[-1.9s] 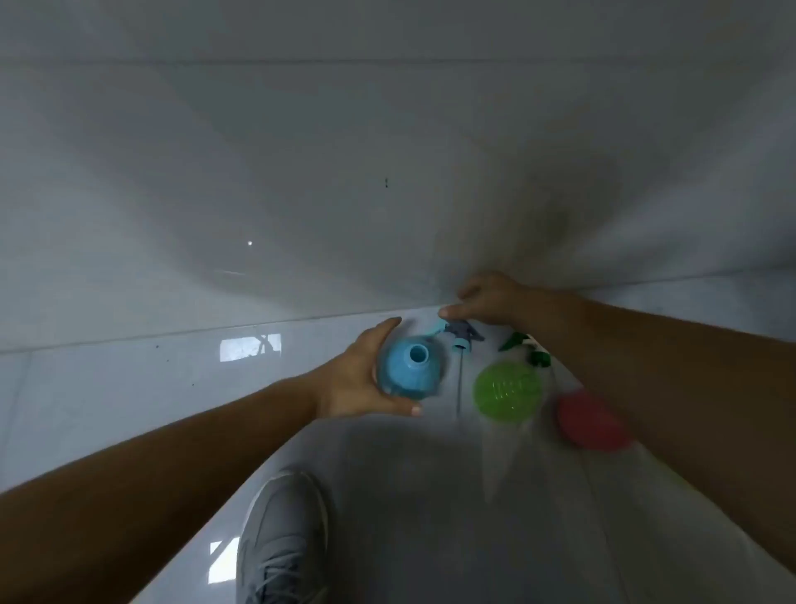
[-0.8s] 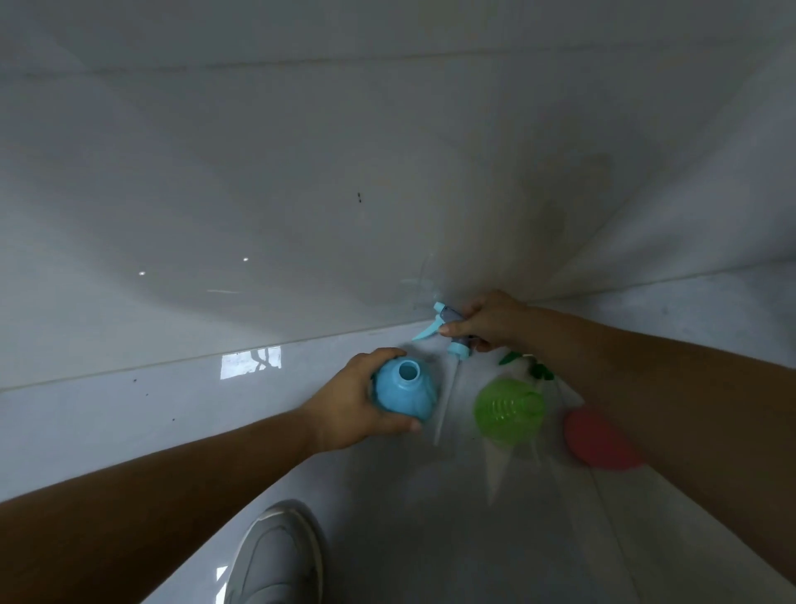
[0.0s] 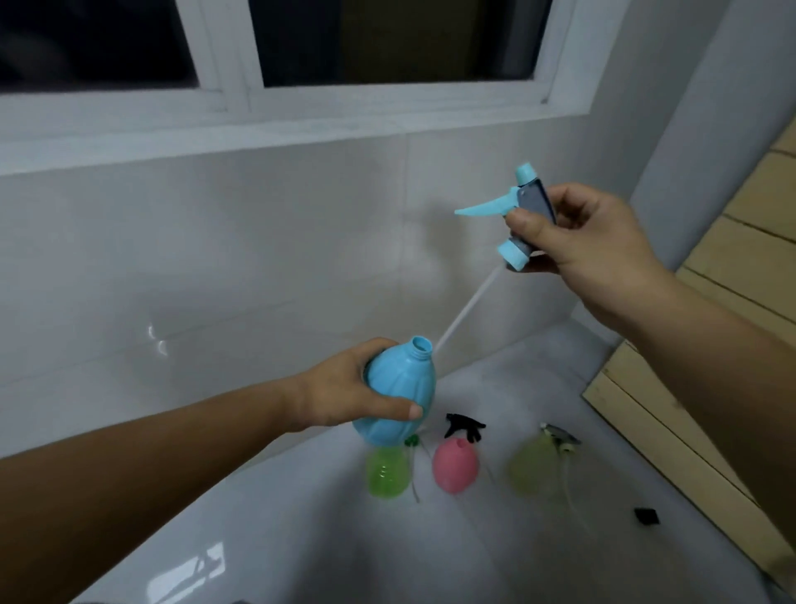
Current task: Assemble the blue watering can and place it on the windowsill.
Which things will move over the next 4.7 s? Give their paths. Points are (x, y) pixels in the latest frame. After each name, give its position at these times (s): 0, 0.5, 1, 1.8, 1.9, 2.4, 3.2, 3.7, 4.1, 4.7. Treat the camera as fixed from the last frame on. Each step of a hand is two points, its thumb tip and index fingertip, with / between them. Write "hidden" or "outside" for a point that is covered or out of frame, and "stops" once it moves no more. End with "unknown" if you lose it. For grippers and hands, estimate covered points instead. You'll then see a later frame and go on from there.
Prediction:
blue bottle body: (396, 392) (490, 393) (487, 402) (493, 404) (497, 404) (501, 386) (496, 388) (512, 389) (493, 383) (475, 282)
blue and grey spray head: (529, 207) (574, 257) (530, 295) (503, 290) (502, 287) (502, 271) (484, 272) (484, 268) (476, 266) (445, 173)
left hand: (414, 412)/(412, 359) (516, 411)/(497, 357) (521, 401)/(499, 361) (501, 415)/(486, 373) (509, 413)/(502, 389) (521, 381)/(500, 366) (522, 373)/(504, 369) (513, 381)/(512, 372) (503, 378)/(480, 348) (459, 274)/(456, 262)
right hand: (509, 215)/(514, 208) (549, 272)/(553, 260) (512, 334)/(502, 295) (495, 329)/(486, 301) (497, 328)/(485, 301) (501, 310)/(489, 294) (489, 308)/(477, 295) (495, 302)/(486, 299) (484, 306)/(471, 295) (477, 296)/(475, 233)

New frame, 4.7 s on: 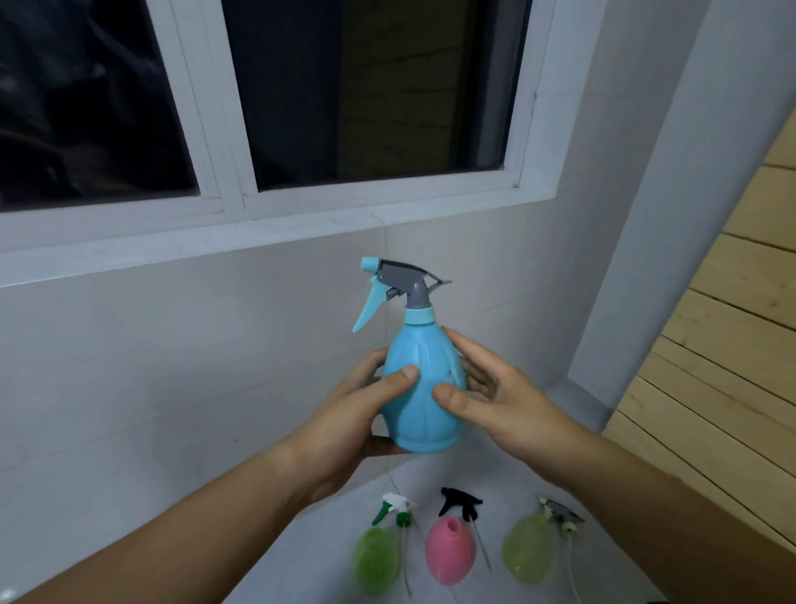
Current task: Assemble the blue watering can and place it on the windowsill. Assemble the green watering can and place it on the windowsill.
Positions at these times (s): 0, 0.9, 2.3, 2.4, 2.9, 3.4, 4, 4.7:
blue bottle body: (423, 389) (444, 168) (468, 166) stops
blue and grey spray head: (403, 279) (442, 69) hidden hidden hidden hidden hidden (468, 92)
green ribbed bottle body: (377, 559) (377, 559) (377, 559) (377, 559) (377, 559) (376, 559) (374, 538) (395, 482)
white and green spray head: (396, 506) (396, 506) (396, 506) (396, 506) (396, 506) (392, 500) (391, 461) (474, 282)
left hand: (420, 368)/(422, 351) (446, 144)/(434, 150) (414, 307)/(411, 313) (392, 369)/(389, 376) (373, 557)/(357, 508) (385, 584)/(371, 526) (382, 556)/(371, 515) (406, 511)/(401, 470)
right hand: (435, 392)/(436, 327) (453, 155)/(462, 139) (458, 313)/(463, 316) (433, 364)/(439, 366) (388, 481)/(401, 473) (379, 506)/(403, 502) (386, 470)/(391, 463) (467, 297)/(459, 281)

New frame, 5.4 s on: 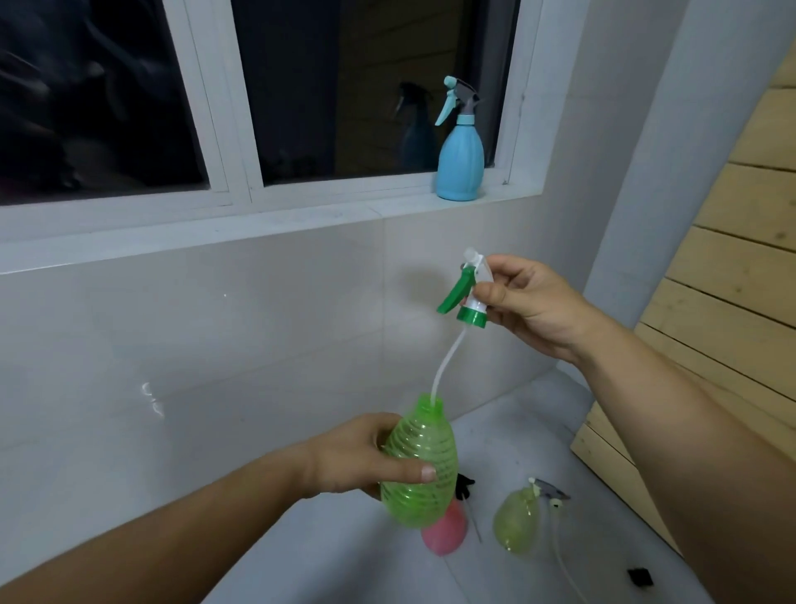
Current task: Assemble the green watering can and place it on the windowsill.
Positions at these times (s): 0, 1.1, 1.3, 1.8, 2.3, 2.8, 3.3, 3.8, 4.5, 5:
green ribbed bottle body: (419, 463) (416, 446) (414, 443) (406, 422) (406, 419) (407, 418) (413, 436) (421, 434) (415, 431) (410, 429)
white and green spray head: (475, 280) (433, 337) (425, 338) (423, 328) (431, 325) (430, 324) (435, 334) (428, 326) stops
left hand: (432, 473)/(432, 447) (427, 427)/(434, 425) (428, 425)/(433, 422) (433, 410)/(418, 387) (408, 410)/(417, 387) (415, 411)/(412, 384) (423, 429)/(424, 401) (428, 424)/(427, 398) (421, 416)/(423, 395) (418, 422)/(417, 395)
right hand: (478, 293)/(459, 273) (439, 332)/(417, 323) (439, 335)/(415, 320) (422, 364)/(402, 329) (425, 357)/(411, 331) (421, 357)/(411, 333) (432, 375)/(418, 351) (419, 364)/(413, 348) (412, 361)/(402, 338) (417, 362)/(408, 351)

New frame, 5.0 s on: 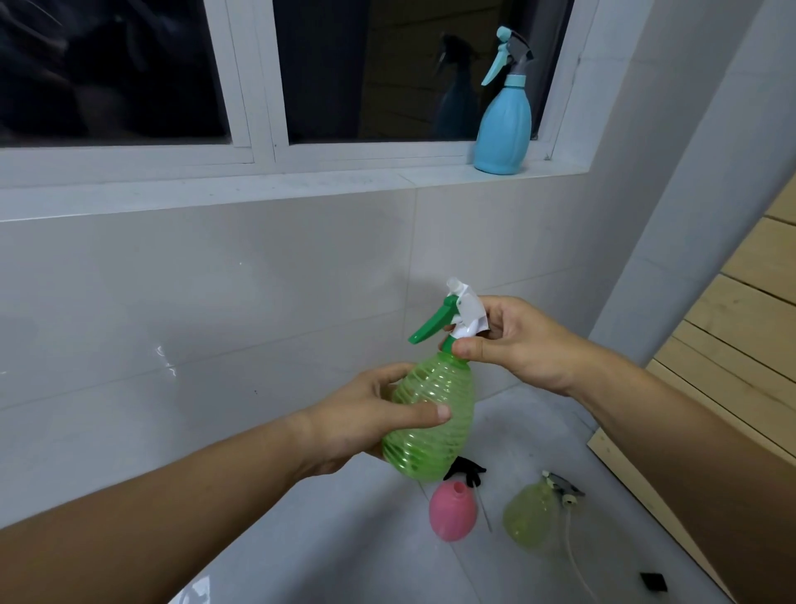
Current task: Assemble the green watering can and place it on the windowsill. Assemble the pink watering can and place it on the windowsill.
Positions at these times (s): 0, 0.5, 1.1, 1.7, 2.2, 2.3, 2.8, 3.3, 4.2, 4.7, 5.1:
green ribbed bottle body: (429, 416) (419, 355) (451, 148) (431, 143) stops
white and green spray head: (464, 309) (432, 247) (460, 22) (433, 42) stops
pink bottle body: (453, 511) (453, 511) (453, 511) (453, 511) (453, 511) (453, 511) (453, 511) (451, 506) (427, 451) (412, 425) (420, 426)
black spray head: (466, 469) (466, 469) (466, 469) (466, 469) (466, 469) (466, 469) (466, 469) (461, 463) (476, 360) (538, 231) (470, 311)
left hand: (450, 414)/(447, 384) (439, 342)/(428, 323) (469, 121)/(436, 121) (438, 128)/(423, 129) (441, 126)/(396, 120) (430, 124)/(398, 116) (452, 425)/(438, 411) (462, 538)/(456, 474) (435, 466)/(432, 425) (430, 449)/(421, 390) (443, 435)/(433, 393)
right hand: (451, 348)/(442, 335) (454, 318)/(455, 298) (463, 138)/(479, 118) (437, 142)/(449, 123) (450, 142)/(472, 118) (472, 149)/(482, 142) (486, 413)/(493, 419) (457, 457)/(469, 450) (473, 368)/(479, 362) (524, 243)/(548, 228) (461, 324)/(476, 303)

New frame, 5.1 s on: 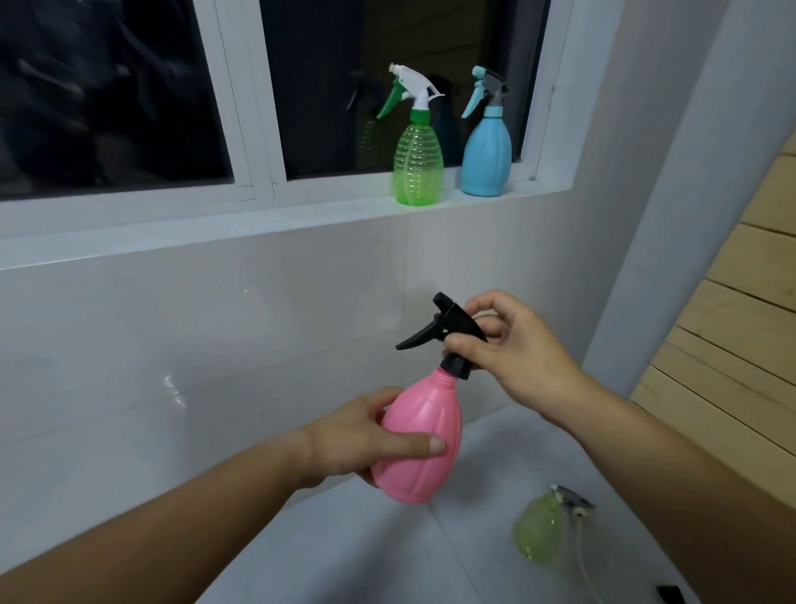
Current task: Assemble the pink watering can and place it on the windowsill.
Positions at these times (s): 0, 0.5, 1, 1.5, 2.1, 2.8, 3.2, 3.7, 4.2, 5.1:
pink bottle body: (418, 438) (412, 440) (414, 437) (432, 426) (437, 431) (430, 418) (392, 313) (341, 162) (334, 162) (349, 166)
black spray head: (455, 326) (450, 345) (448, 338) (452, 321) (429, 323) (435, 312) (380, 201) (319, 53) (317, 73) (341, 86)
left hand: (438, 446)/(429, 406) (443, 441)/(430, 409) (452, 434)/(427, 403) (448, 422)/(441, 403) (444, 412)/(447, 416) (463, 415)/(428, 391) (407, 298)/(399, 287) (358, 159)/(329, 155) (345, 159)/(322, 150) (416, 301)/(401, 290)
right hand: (449, 339)/(462, 319) (455, 383)/(440, 356) (448, 378)/(437, 352) (453, 353)/(444, 351) (439, 349)/(431, 355) (444, 344)/(435, 341) (424, 303)/(412, 279) (365, 155)/(371, 142) (351, 154)/(357, 138) (493, 307)/(487, 304)

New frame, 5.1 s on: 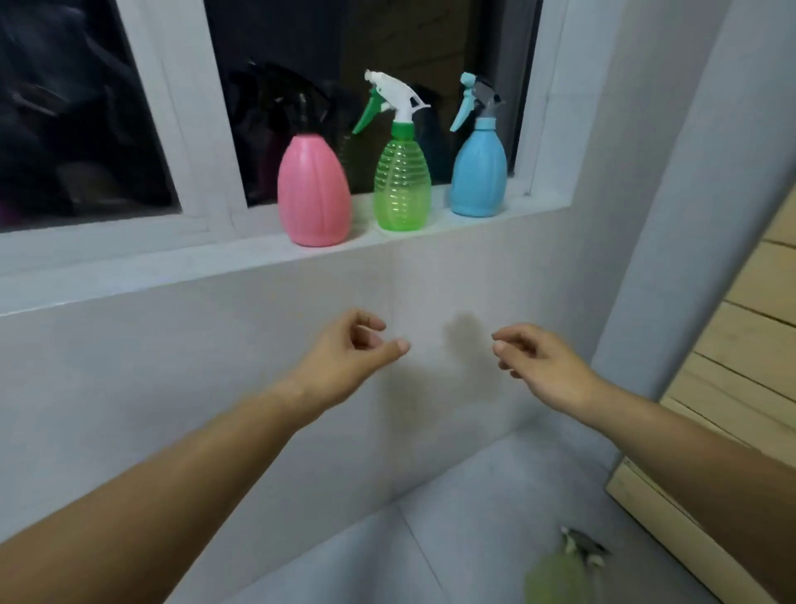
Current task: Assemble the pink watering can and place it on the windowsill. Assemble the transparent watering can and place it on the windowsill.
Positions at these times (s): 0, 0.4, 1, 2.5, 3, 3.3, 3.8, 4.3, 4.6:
transparent yellowish bottle body: (557, 580) (557, 580) (559, 586) (398, 511) (386, 508) (403, 507) (423, 520) (427, 530) (433, 534)
pale green and grey spray head: (585, 544) (585, 544) (583, 540) (580, 291) (619, 262) (520, 313) (452, 386) (460, 391) (467, 389)
left hand: (405, 349)/(385, 334) (522, 573)/(505, 513) outside/(549, 558) (417, 567)/(395, 479) (407, 558)/(385, 478) (427, 553)/(402, 469) (453, 545)/(433, 473) (465, 550)/(445, 482) (469, 550)/(452, 484)
right hand: (495, 350)/(489, 346) (608, 497)/(611, 505) (571, 548)/(590, 535) (563, 296)/(572, 283) (602, 265)/(622, 256) (503, 320)/(518, 302) (434, 423)/(435, 376) (457, 430)/(442, 390) (453, 430)/(446, 392)

